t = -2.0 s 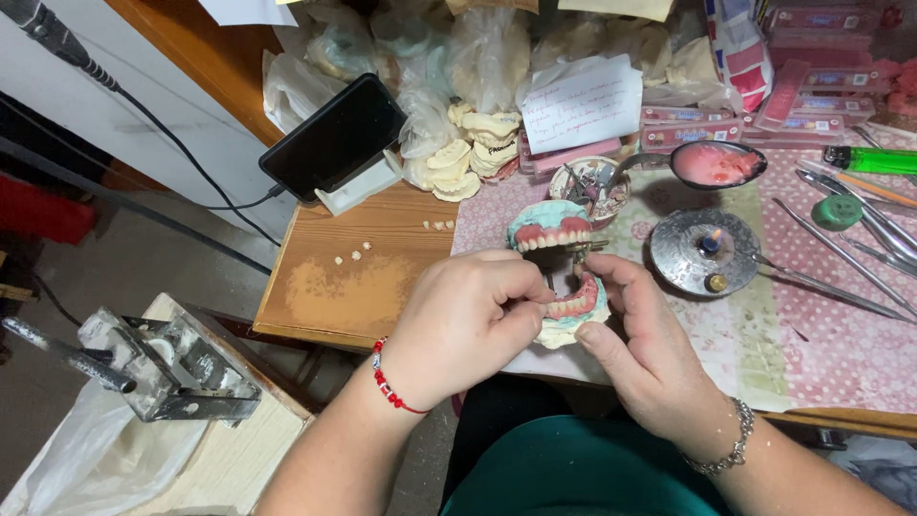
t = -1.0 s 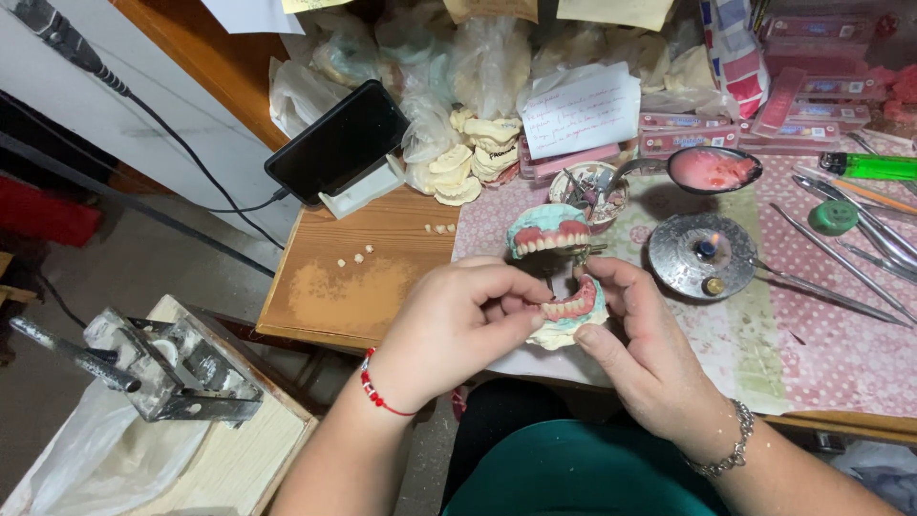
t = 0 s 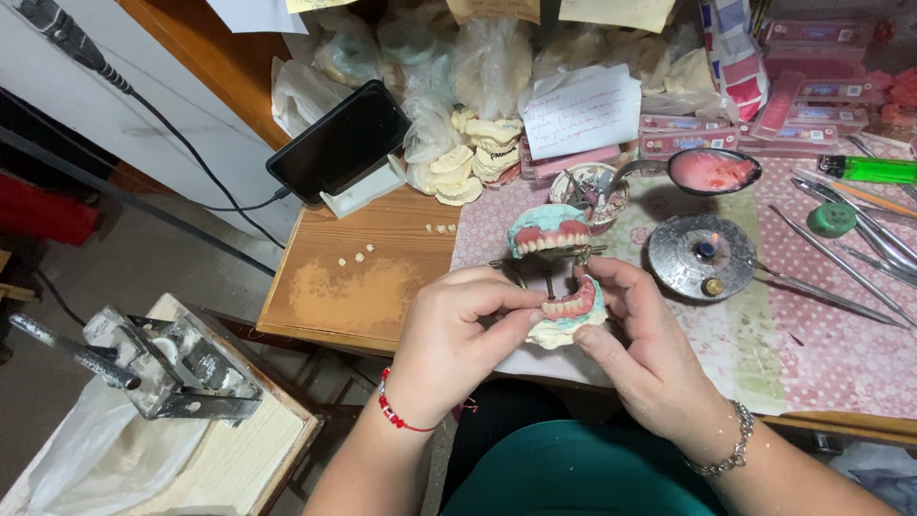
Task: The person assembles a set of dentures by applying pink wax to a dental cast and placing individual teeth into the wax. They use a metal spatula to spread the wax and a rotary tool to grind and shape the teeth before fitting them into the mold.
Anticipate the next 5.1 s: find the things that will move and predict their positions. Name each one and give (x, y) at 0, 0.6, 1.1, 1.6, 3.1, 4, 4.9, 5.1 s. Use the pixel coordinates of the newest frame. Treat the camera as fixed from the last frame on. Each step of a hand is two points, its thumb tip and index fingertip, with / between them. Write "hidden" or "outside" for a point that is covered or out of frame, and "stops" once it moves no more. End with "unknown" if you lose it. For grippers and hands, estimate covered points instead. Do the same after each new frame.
dental casts with wax dentures on a hinged articulator: (557, 278) (554, 279) (565, 304) (563, 307) (565, 303) (555, 288) (563, 282) (566, 284)
left hand: (539, 312)/(546, 305) (510, 242)/(541, 209) (523, 292)/(554, 244) (529, 382)/(552, 247) (544, 304)/(551, 250) (510, 264)/(530, 221) (533, 275)/(554, 254) (552, 263)/(554, 262)
right hand: (583, 330)/(589, 267) (568, 359)/(617, 235) (578, 374)/(607, 259) (577, 376)/(605, 263) (572, 369)/(600, 259) (573, 362)/(597, 259) (580, 355)/(597, 260) (580, 357)/(599, 260)

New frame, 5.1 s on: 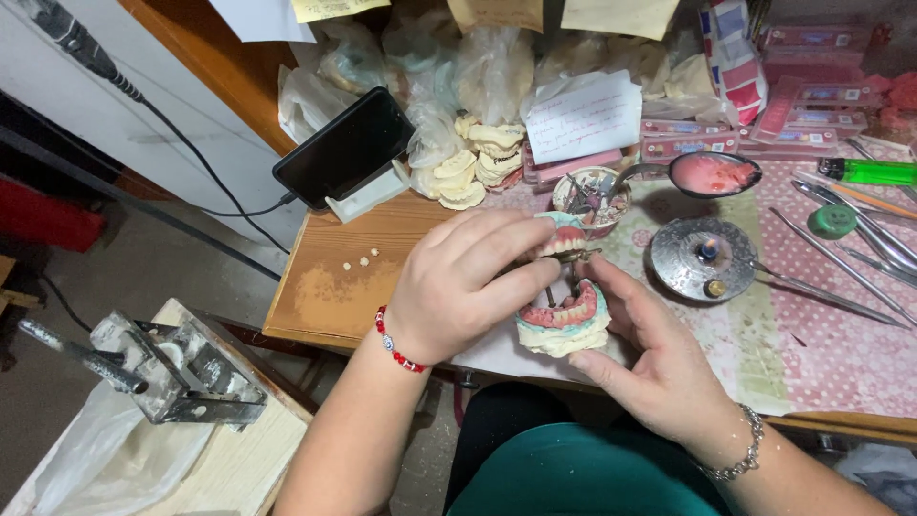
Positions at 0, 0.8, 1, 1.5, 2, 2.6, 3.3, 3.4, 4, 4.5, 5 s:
dental casts with wax dentures on a hinged articulator: (562, 287) (557, 284) (556, 285) (540, 274) (540, 274) (540, 274) (540, 274) (540, 274) (540, 274) (540, 274) hidden
small ivory artificial tooth: (553, 317) (546, 317) (538, 316) (603, 391) (688, 444) (905, 473) (916, 363) (911, 353) (777, 413) hidden hidden
left hand: (547, 266)/(549, 265) (541, 322)/(546, 307) (528, 311)/(535, 307) (585, 404)/(591, 396) (672, 478)/(693, 452) outside (730, 130)/(692, 128) (699, 149)/(709, 142) (821, 456)/(795, 430) outside outside
right hand: (577, 359)/(595, 263) (576, 358)/(593, 265) (575, 360)/(590, 265) (600, 408)/(569, 389) (682, 453)/(673, 460) (909, 475)/(881, 473) outside/(902, 369) outside/(896, 358) (770, 406)/(753, 428) (526, 470)/(541, 495) (440, 417)/(447, 403)

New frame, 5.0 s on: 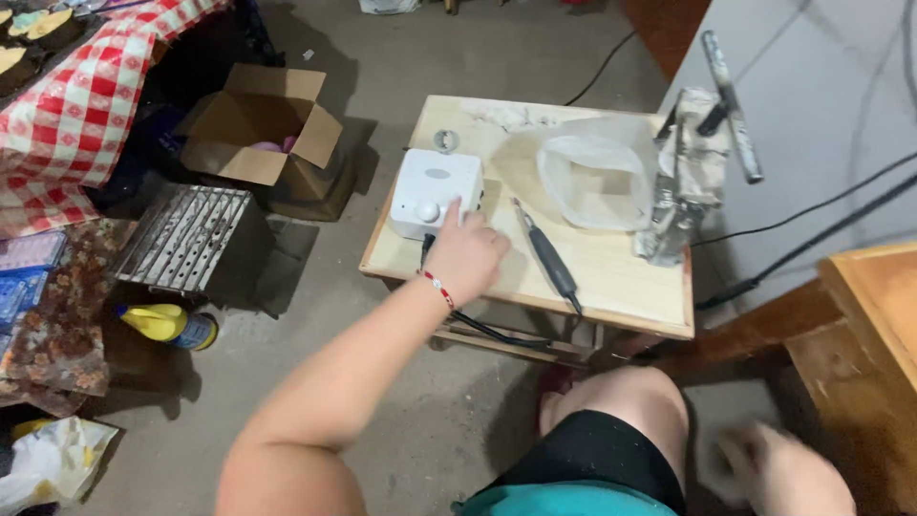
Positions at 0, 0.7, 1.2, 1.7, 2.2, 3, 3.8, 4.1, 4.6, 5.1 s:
small ivory artificial tooth: hidden hidden (574, 285) (591, 308) stops
dark rotary grinding handpiece: (550, 261) (589, 272) (616, 305) (632, 314) (628, 309) (611, 330) (617, 319) stops
left hand: (491, 265)/(497, 252) (525, 261)/(520, 257) (575, 287)/(570, 283) (597, 303)/(590, 296) (589, 303)/(591, 308) (587, 309)/(582, 313) (596, 309)/(588, 310) stops
right hand: (722, 448)/(731, 447) (567, 279)/(566, 269) (600, 310)/(583, 296) (593, 312)/(598, 325) (595, 312)/(600, 330) (569, 352)/(606, 350) (574, 338)/(604, 340) (580, 335)/(602, 342) stops

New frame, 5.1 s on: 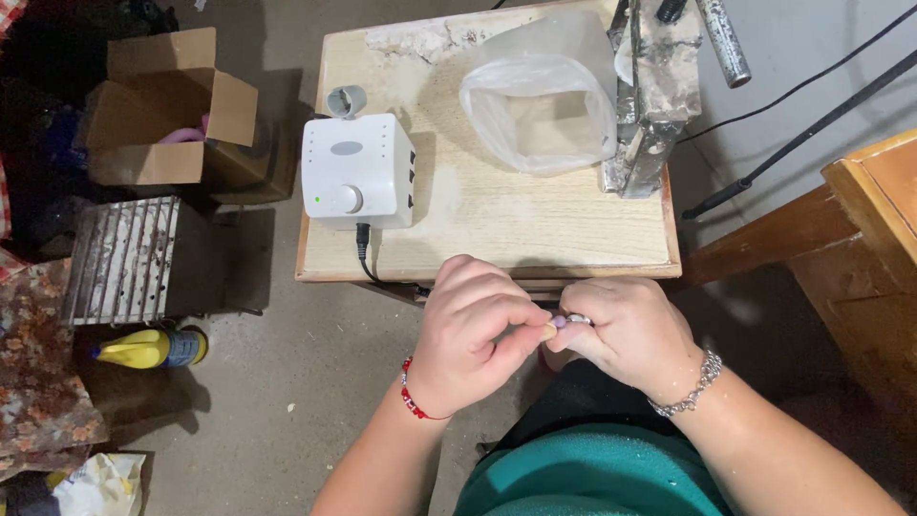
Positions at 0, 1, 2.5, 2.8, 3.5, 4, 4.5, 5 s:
small ivory artificial tooth: (549, 328) (554, 324) hidden hidden hidden hidden hidden outside
dark rotary grinding handpiece: (580, 320) (579, 319) (442, 186) (483, 202) (488, 190) stops
left hand: (551, 318)/(544, 322) (553, 319)/(550, 319) (392, 231)/(410, 229) (406, 212)/(399, 207) outside outside outside outside
right hand: (544, 329)/(573, 323) (553, 316)/(568, 329) (451, 197)/(450, 197) (517, 297)/(520, 288) outside outside outside outside

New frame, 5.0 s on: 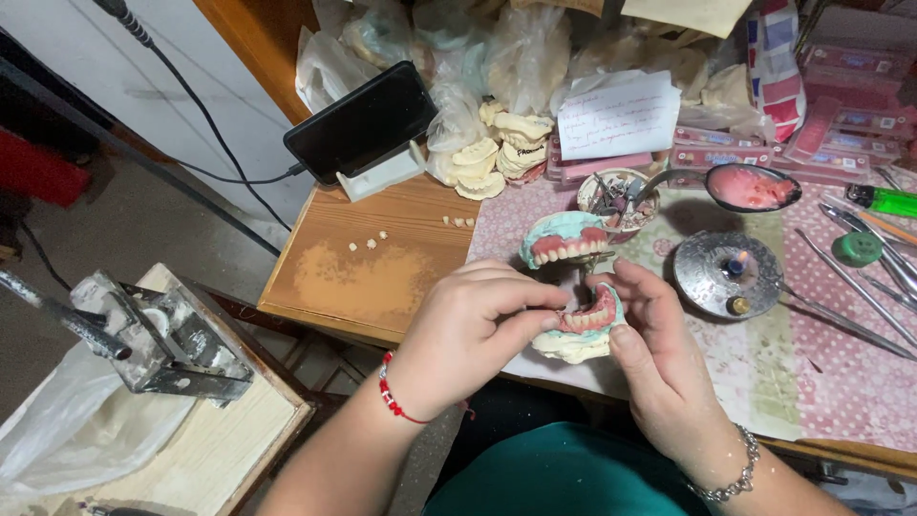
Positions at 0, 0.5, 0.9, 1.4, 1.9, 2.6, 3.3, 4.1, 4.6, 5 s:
dental casts with wax dentures on a hinged articulator: (573, 288) (571, 289) (570, 290) (569, 290) (568, 291) (568, 289) (560, 290) (580, 310) stops
left hand: (558, 316)/(569, 300) (555, 317)/(566, 319) (552, 320)/(565, 321) (547, 323)/(561, 316) (543, 328)/(554, 326) (545, 328)/(548, 330) (514, 307)/(513, 305) (589, 404)/(566, 247) (597, 367)/(570, 252) (593, 382)/(565, 252)
right hand: (618, 332)/(616, 270) (613, 337)/(611, 268) (610, 336)/(612, 268) (605, 336)/(607, 271) (601, 337)/(605, 273) (605, 337)/(606, 274) (602, 338)/(605, 268) (594, 378)/(616, 266) stops

